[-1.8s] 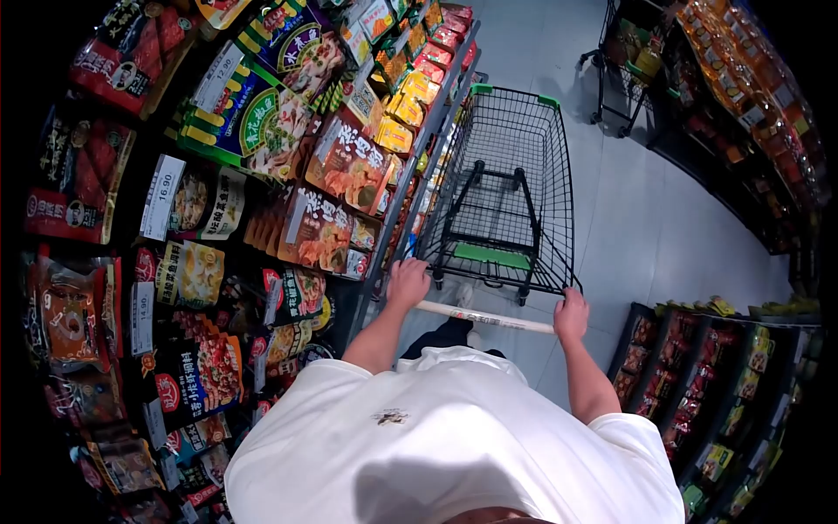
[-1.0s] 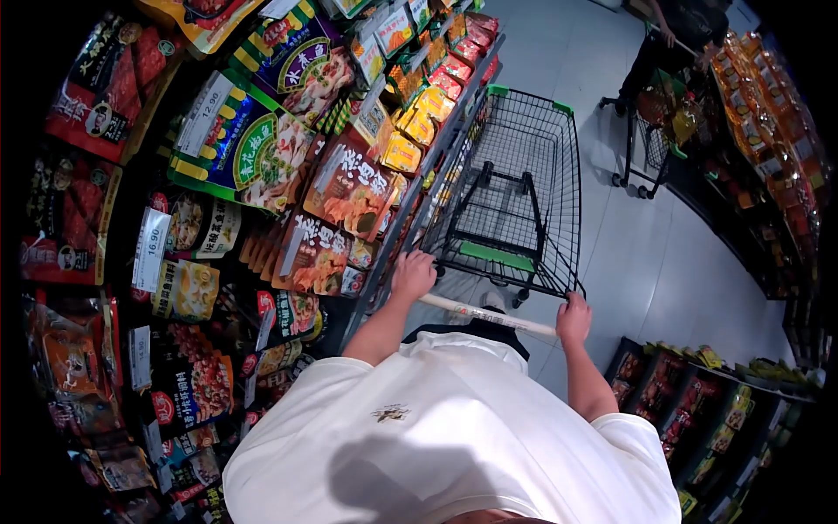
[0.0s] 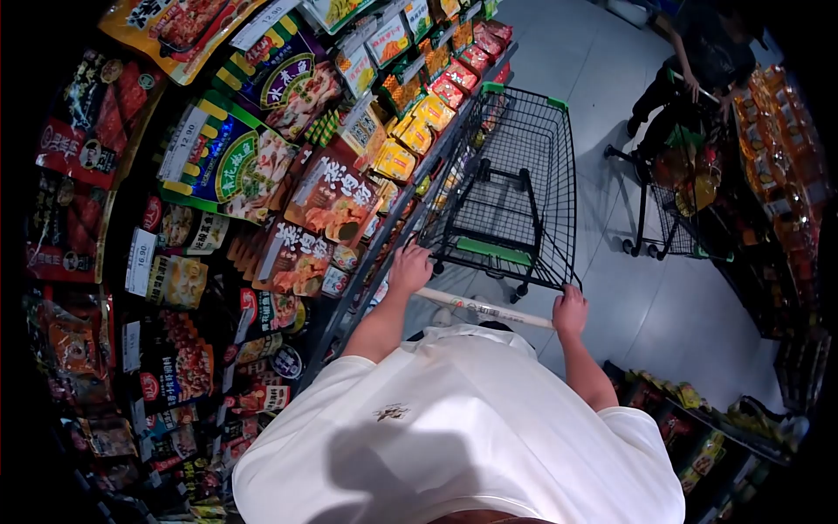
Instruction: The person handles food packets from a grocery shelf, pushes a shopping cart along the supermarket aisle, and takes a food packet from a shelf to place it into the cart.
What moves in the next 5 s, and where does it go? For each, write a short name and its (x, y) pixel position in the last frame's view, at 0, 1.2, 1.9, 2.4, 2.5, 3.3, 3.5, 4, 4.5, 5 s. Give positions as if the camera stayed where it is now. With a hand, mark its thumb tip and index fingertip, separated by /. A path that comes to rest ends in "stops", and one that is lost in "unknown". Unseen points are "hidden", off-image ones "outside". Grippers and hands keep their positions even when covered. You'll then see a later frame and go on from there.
black wire shopping cart with green trim: (505, 194) (503, 196) (493, 211) (487, 226) (487, 230) (483, 255) (488, 264) (492, 285) (493, 302) (478, 316)
left hand: (427, 261)/(429, 253) (422, 262)/(424, 254) (408, 271)/(410, 264) (401, 278)/(404, 270) (400, 280)/(403, 272) (396, 299)/(399, 291) (397, 307)/(400, 298) (393, 331)/(396, 322) (385, 347)/(389, 337) (370, 349)/(375, 341)
right hand: (563, 297)/(565, 288) (559, 299)/(560, 291) (542, 319)/(545, 310) (531, 332)/(534, 326) (529, 336)/(533, 329) (522, 360)/(525, 354) (521, 367)/(526, 361) (515, 391)/(520, 383) (505, 404)/(511, 396) (484, 416)/(491, 408)

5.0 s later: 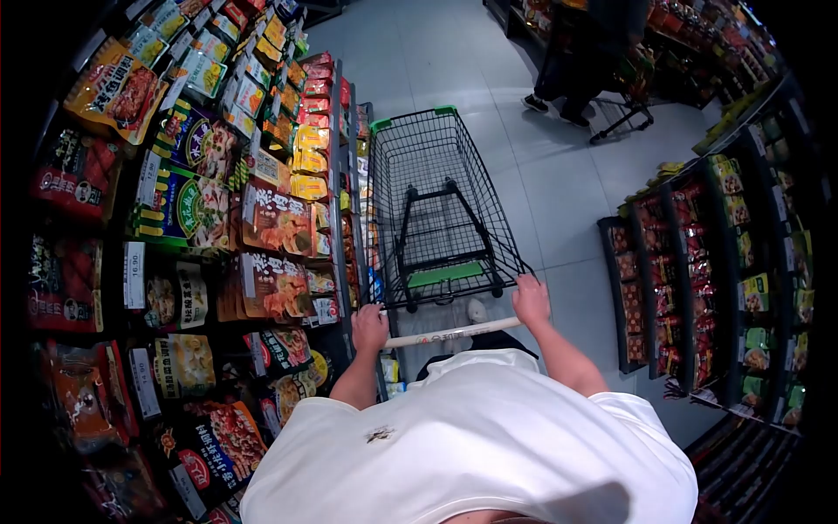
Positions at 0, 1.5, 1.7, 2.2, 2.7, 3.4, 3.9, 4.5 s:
black wire shopping cart with green trim: (436, 214) (422, 250) (421, 247) (424, 229) (430, 215) (433, 219) (435, 233) (436, 237)
left hand: (381, 315)/(380, 307) (374, 339)/(372, 330) (374, 336)/(373, 328) (378, 321)/(378, 314) (385, 305)/(384, 299) (394, 310)/(391, 303) (390, 322)/(388, 314) (389, 326)/(387, 317)
right hand: (518, 291)/(517, 281) (511, 320)/(510, 310) (511, 316)/(511, 306) (516, 299)/(515, 289) (523, 277)/(521, 268) (530, 277)/(529, 270) (523, 352)/(521, 352) (511, 369)/(508, 365)

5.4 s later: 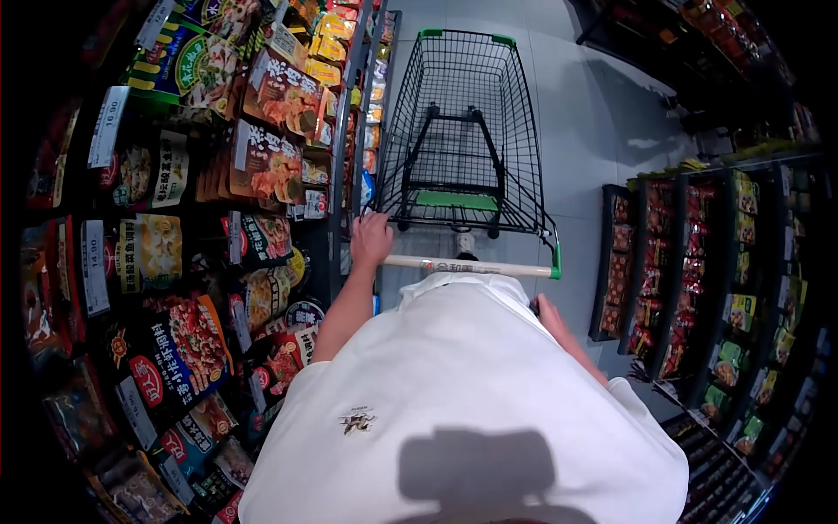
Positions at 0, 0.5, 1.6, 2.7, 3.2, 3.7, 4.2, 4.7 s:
black wire shopping cart with green trim: (461, 141) (477, 156) (480, 157) (480, 156) (480, 153) (477, 147) (467, 141) (476, 153)
black smartphone: hidden (533, 321) (536, 309) (540, 308) stops
right hand: (533, 316)/(535, 304) (528, 300)/(519, 306) (549, 307)/(531, 307) (550, 304)/(535, 306) (549, 298)/(538, 299) (531, 298)/(525, 297) (532, 290)/(522, 299) (551, 295)/(534, 301)

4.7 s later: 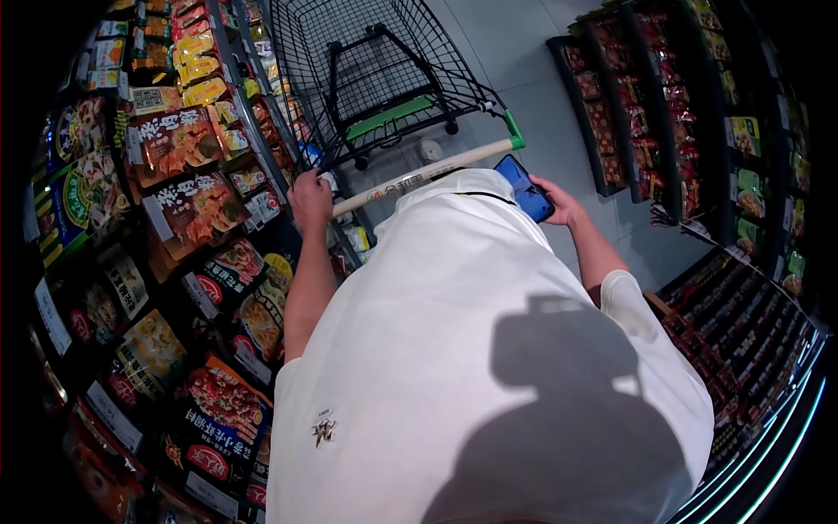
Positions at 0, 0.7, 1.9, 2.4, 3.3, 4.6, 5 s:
black wire shopping cart with green trim: (377, 72) (365, 64) (337, 51) (335, 40) (301, 10) outside outside
left hand: (320, 178)/(316, 170) (319, 178)/(315, 169) (315, 171)/(311, 162) (312, 168)/(309, 159) (277, 123)/(275, 118) (232, 68)/(230, 67) (211, 62)/(207, 61)
right hand: (531, 176)/(517, 189) (503, 199)/(496, 195) (484, 130)/(477, 121) (447, 107)/(442, 91) (408, 50)/(399, 38) outside outside

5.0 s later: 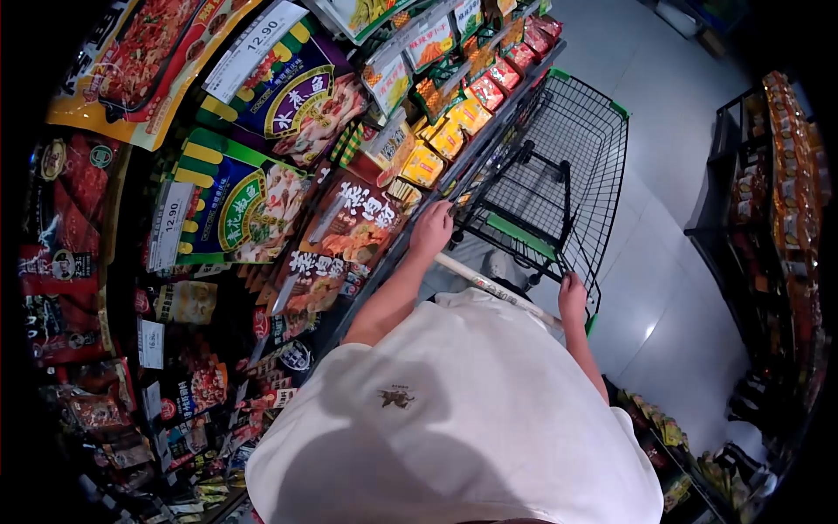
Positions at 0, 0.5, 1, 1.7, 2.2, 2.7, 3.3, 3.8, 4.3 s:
black wire shopping cart with green trim: (547, 181) (550, 169) (550, 169) (541, 184) (535, 183) (531, 182) stops
orange seasoning packet with green-yellow striped top: (390, 145) (390, 145) (390, 145) (390, 152) (392, 149) (382, 150) (386, 157) (392, 160) (408, 164)
left hand: (448, 216)/(449, 205) (455, 203)/(454, 193) (445, 194)/(443, 185) (402, 176)/(383, 178) (405, 182)/(389, 183) (383, 161)/(384, 165) (365, 157)/(379, 164) (362, 158)/(379, 170) (378, 160)/(388, 161)
right hand: (566, 279)/(567, 276) (571, 259)/(572, 251) (569, 257)/(570, 250) (537, 240)/(535, 229) (526, 236)/(523, 223) (525, 238)/(522, 226) (519, 236)/(516, 225) stops

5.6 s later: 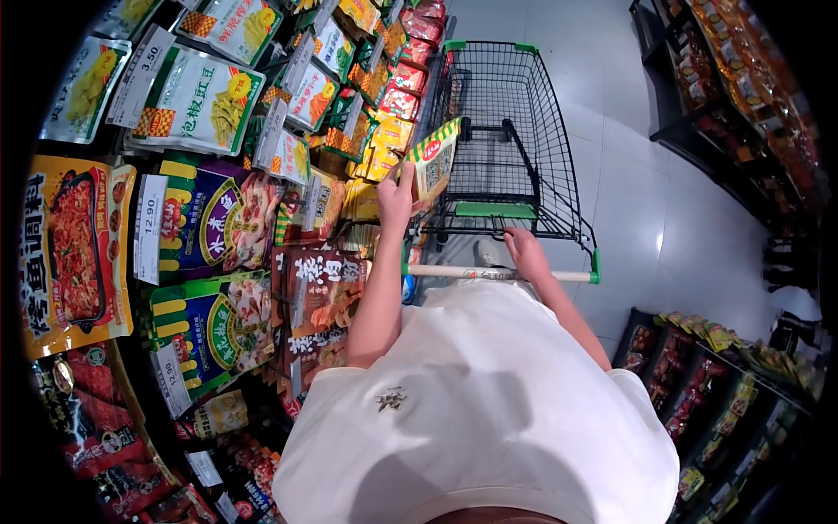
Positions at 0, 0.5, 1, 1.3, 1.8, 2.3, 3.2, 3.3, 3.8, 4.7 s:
black wire shopping cart with green trim: (498, 152) (492, 140) (491, 133) (493, 131) (496, 130) (499, 138) (500, 150) (498, 149) (497, 146) (503, 127)
orange seasoning packet with green-yellow striped top: (433, 164) (430, 166) (422, 159) (435, 137) (447, 151) (452, 152) (451, 159) (451, 159) (460, 138) (460, 138)
left hand: (408, 163)/(411, 166) (420, 176)/(422, 179) (413, 173)/(417, 180) (429, 147)/(431, 156) (440, 170)/(442, 177) (446, 173)/(452, 178) (438, 183)/(441, 189) (436, 185)/(439, 191) (432, 183)/(419, 176) (422, 189)/(415, 182)
right hand: (507, 236)/(507, 232) (517, 241)/(516, 231) (521, 239)/(517, 229) (526, 241)/(522, 230) (530, 219)/(527, 209) (492, 196)/(494, 185) (495, 202)/(498, 195) (495, 205)/(496, 199) (515, 215)/(515, 208) (537, 182)/(539, 179)

